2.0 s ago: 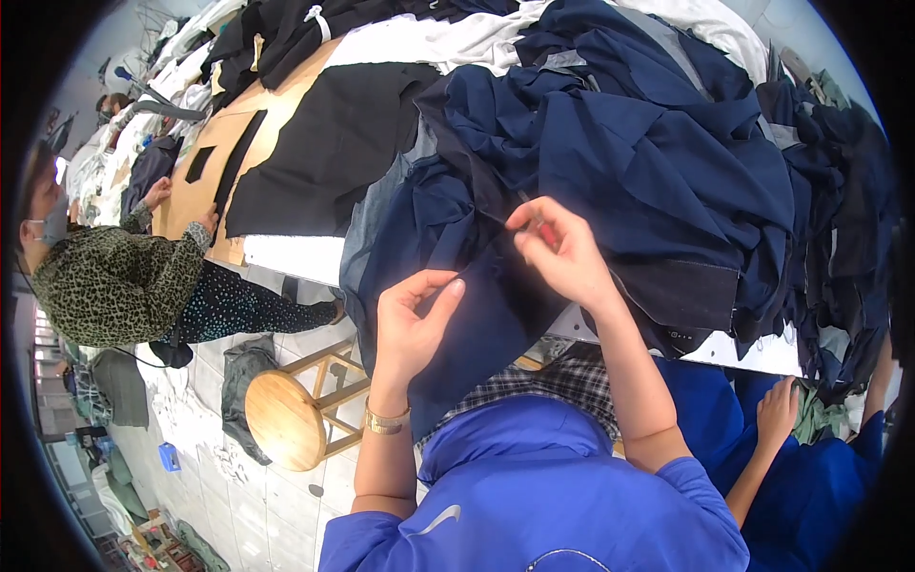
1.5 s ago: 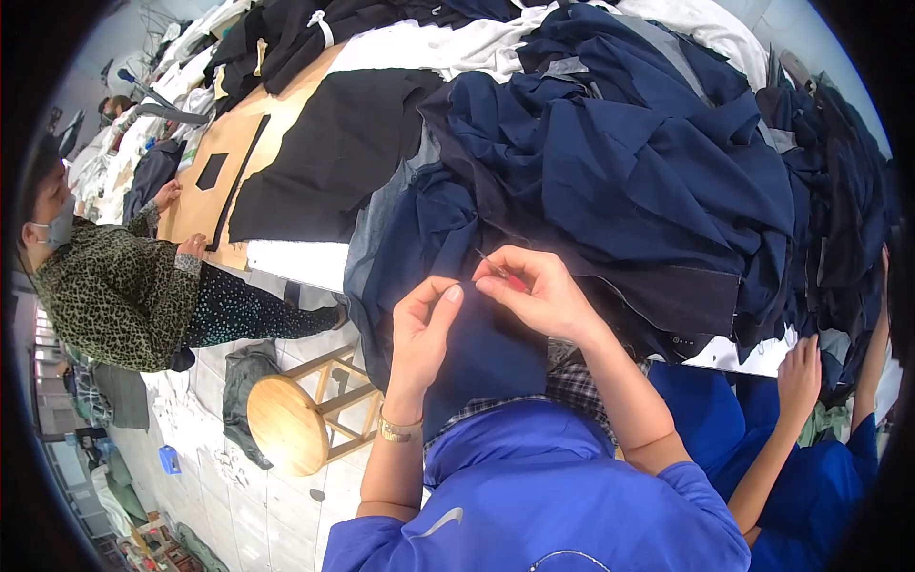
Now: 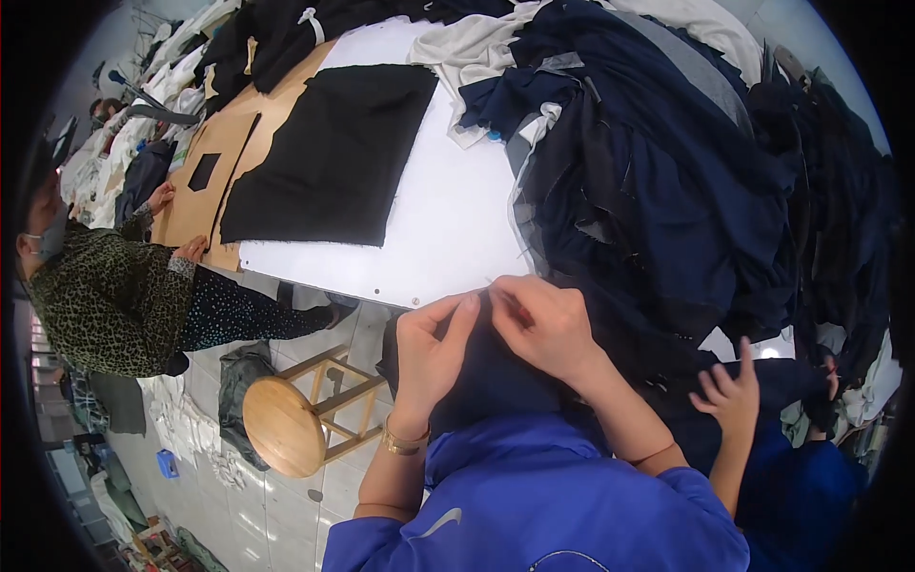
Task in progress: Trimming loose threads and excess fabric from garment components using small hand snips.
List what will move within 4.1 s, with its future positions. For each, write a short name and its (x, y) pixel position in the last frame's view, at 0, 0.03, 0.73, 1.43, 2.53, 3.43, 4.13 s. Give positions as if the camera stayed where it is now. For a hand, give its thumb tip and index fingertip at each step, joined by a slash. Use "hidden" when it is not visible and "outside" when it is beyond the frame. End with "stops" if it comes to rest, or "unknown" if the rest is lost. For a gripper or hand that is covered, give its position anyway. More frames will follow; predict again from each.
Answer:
red-handled thread snips: (518, 305) (521, 305) (584, 283) (533, 307) (551, 246) (520, 285) (514, 282)
navy blue garment: (489, 365) (490, 365) (444, 346) (425, 352) (495, 329) (491, 344) (487, 342)
left hand: (471, 302)/(477, 291) (471, 302)/(479, 293) (312, 269)/(330, 258) (311, 193)/(326, 174) (474, 273)/(492, 281) (481, 292)/(486, 279) (481, 294)/(482, 284)
right hand: (497, 301)/(500, 289) (499, 300)/(503, 287) (554, 268)/(553, 262) (499, 301)/(496, 293) (515, 251)/(516, 253) (509, 293)/(525, 290) (505, 291)/(527, 287)

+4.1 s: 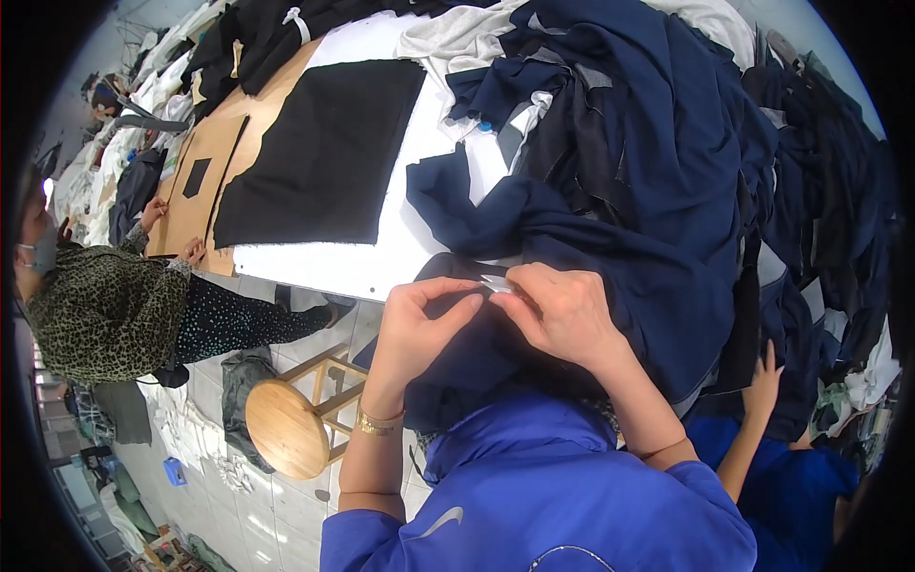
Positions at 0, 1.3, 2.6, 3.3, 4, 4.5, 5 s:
red-handled thread snips: (509, 287) (529, 263) (541, 304) (618, 290) (515, 458) (528, 330) (526, 241)
navy blue garment: (483, 350) (488, 347) (482, 384) (486, 384) (469, 340) (408, 342) (464, 334)
left hand: (475, 301)/(476, 290) (471, 304)/(470, 295) (451, 337)/(469, 329) (455, 349)/(468, 329) (380, 206)/(383, 204) (236, 224)/(261, 183) (375, 230)/(383, 225)
right hand: (499, 298)/(522, 292) (501, 270)/(492, 280) (497, 322)/(495, 313) (591, 287)/(595, 277) (491, 478)/(501, 470) (471, 342)/(488, 339) (485, 246)/(508, 248)

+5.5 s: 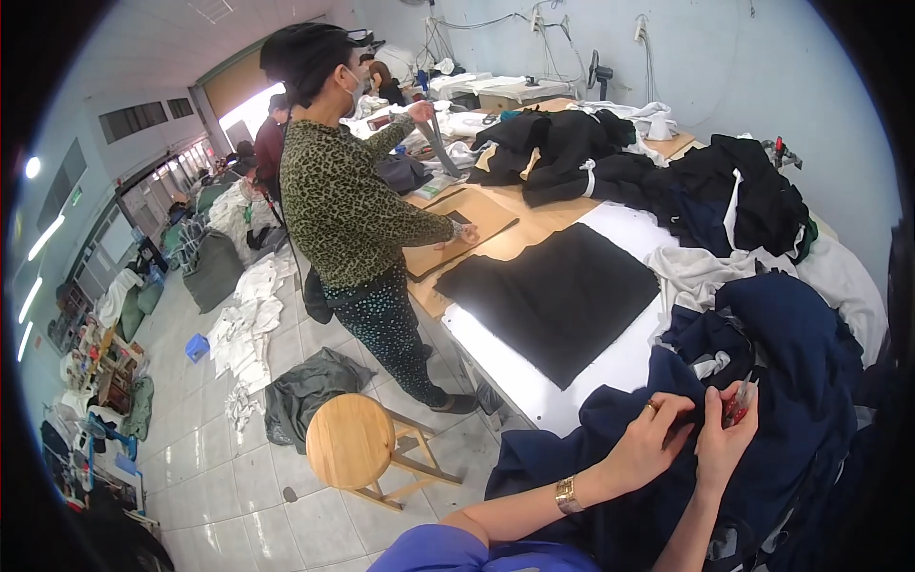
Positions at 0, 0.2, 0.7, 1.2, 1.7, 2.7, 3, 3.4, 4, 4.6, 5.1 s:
red-handled thread snips: (738, 405) (748, 419) (739, 419) (696, 421) (697, 428) (704, 436) (688, 445) (661, 448) (665, 444) (664, 438) (670, 454)
navy blue garment: (629, 450) (653, 473) (634, 477) (638, 490) (646, 491) (641, 486) (632, 485) (626, 489) (625, 490) (624, 490) (612, 493)
left hand: (688, 427)/(687, 406) (687, 409)/(685, 385) (652, 406)/(649, 410) (630, 415)/(631, 422) (658, 429)/(667, 411) (646, 428)/(650, 426) (642, 421)/(647, 421) (642, 420)/(653, 425) (647, 434)/(656, 426) (647, 431)/(656, 422) (653, 441)/(658, 430)
right hand: (714, 390)/(723, 400) (723, 400)/(732, 415) (717, 403)/(726, 414) (671, 428)/(686, 429) (682, 428)/(693, 421) (680, 434)/(688, 437) (693, 443)/(685, 422) (660, 451)/(661, 421) (662, 448)/(663, 415) (662, 444)/(663, 409) (685, 437)/(669, 413)

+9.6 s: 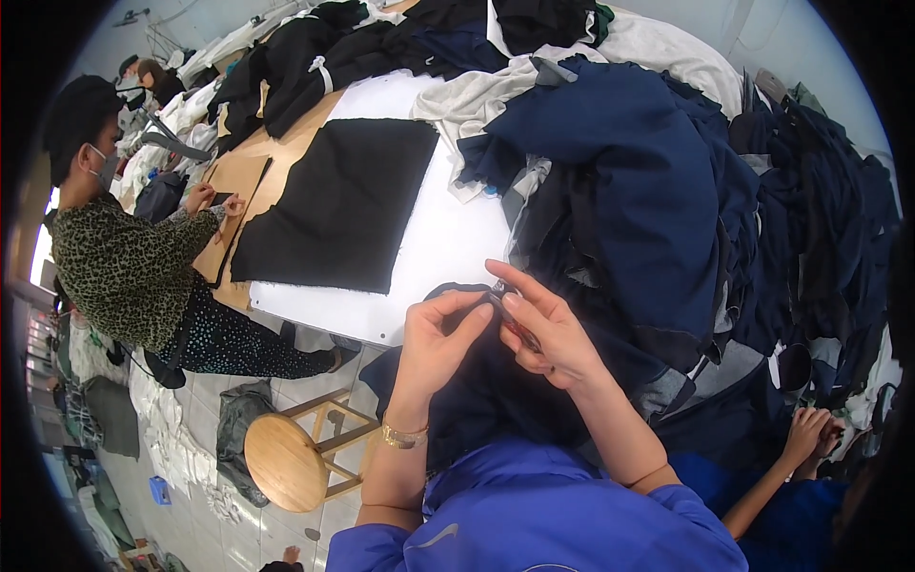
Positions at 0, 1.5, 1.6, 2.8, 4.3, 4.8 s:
red-handled thread snips: (516, 323) (539, 275) (545, 274) (539, 297) (541, 298) (549, 280)
navy blue garment: (493, 389) (506, 375) (509, 374) (501, 370) (506, 376) (509, 374)
right hand: (510, 297)/(490, 267) (509, 284)/(513, 291) (512, 283)/(515, 292) (528, 293)/(507, 281) (519, 301)/(515, 280) (523, 281)/(522, 280)

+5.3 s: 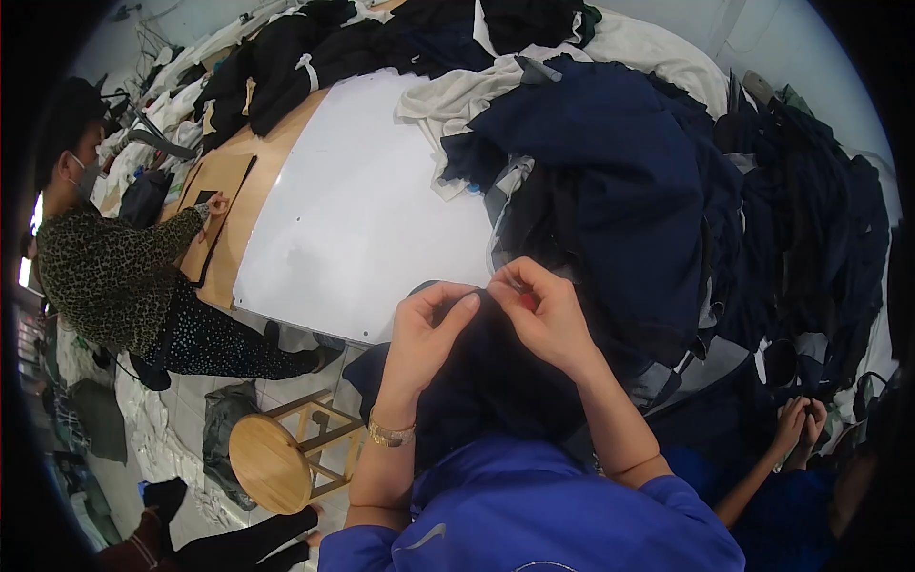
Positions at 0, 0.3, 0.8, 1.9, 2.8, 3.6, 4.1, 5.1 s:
red-handled thread snips: (525, 296) (538, 275) (538, 274) (499, 324) (505, 322) (526, 297) (520, 304) (516, 290)
navy blue garment: (493, 372) (491, 371) (488, 370) hidden (485, 385) (492, 373) (480, 388) (487, 375)
right hand: (497, 286)/(501, 281) (508, 272)/(504, 277) (505, 271)/(509, 273) (504, 294)/(472, 271) (502, 293)/(476, 260) (520, 269)/(492, 252) (504, 300)/(496, 287) (492, 285)/(493, 271)

